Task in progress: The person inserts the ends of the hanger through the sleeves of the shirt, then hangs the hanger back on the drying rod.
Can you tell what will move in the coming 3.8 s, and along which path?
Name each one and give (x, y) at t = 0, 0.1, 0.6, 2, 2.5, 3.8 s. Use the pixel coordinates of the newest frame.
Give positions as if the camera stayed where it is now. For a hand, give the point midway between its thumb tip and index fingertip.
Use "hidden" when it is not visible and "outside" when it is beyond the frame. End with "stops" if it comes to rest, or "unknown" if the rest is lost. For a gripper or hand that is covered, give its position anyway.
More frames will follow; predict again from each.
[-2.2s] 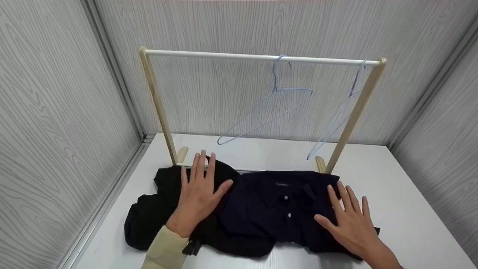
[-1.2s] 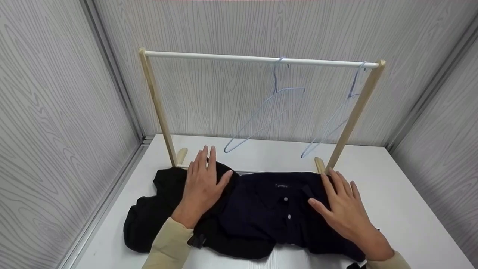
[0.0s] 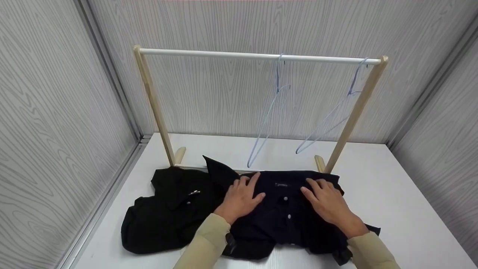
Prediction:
left hand: (258, 179) (261, 181) (268, 189) (253, 183) (254, 189) unknown
right hand: (301, 180) (299, 181) (299, 189) (310, 202) (314, 188) unknown

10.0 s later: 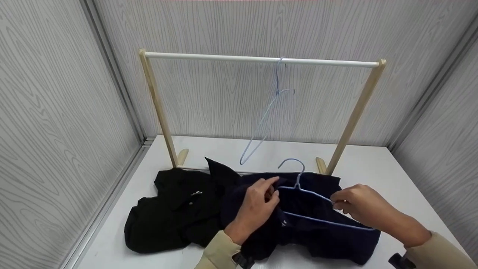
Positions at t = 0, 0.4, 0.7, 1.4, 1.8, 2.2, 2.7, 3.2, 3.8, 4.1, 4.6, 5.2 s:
light blue wire hanger: (299, 203) (293, 201) (290, 201) (285, 202) (283, 203) (283, 204) (284, 205) (283, 210) (278, 208) (275, 204) (272, 201) (269, 202)
left hand: (275, 181) (281, 180) (280, 183) (280, 187) (277, 185) (277, 185) (279, 188) (279, 192) (273, 189) (271, 185) (266, 183) (262, 183)
right hand: (330, 203) (321, 201) (320, 200) (315, 199) (319, 200) (342, 196) (333, 209) (318, 216) (332, 224) (341, 224) (346, 221) (345, 212)

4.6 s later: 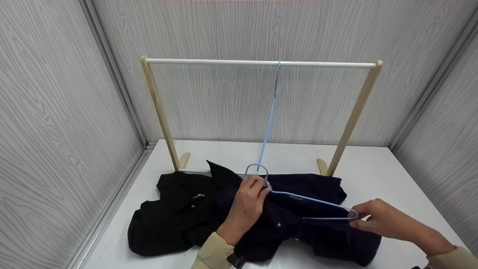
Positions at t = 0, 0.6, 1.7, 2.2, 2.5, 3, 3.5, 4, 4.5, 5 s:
light blue wire hanger: (273, 203) (270, 203) (274, 205) (285, 210) (291, 212) (297, 209) (302, 209) (307, 209) (308, 206) (301, 199)
left hand: (267, 184) (263, 185) (268, 185) (281, 193) (287, 197) (294, 199) (295, 198) (278, 192) (269, 194) (263, 190)
right hand: (348, 221) (346, 212) (341, 206) (323, 200) (307, 199) (293, 206) (299, 207) (312, 201) (315, 194) (332, 207)

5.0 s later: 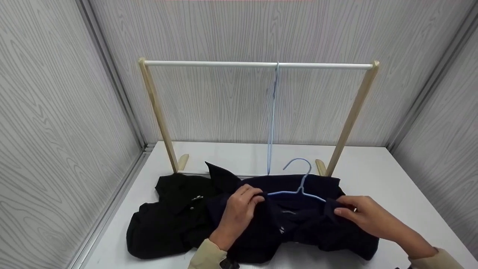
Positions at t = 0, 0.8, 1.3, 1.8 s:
light blue wire hanger: (300, 200) (312, 198) (316, 196) hidden
left hand: (261, 192) (246, 176) (235, 120) unknown
right hand: (330, 207) (345, 202) (348, 202) unknown

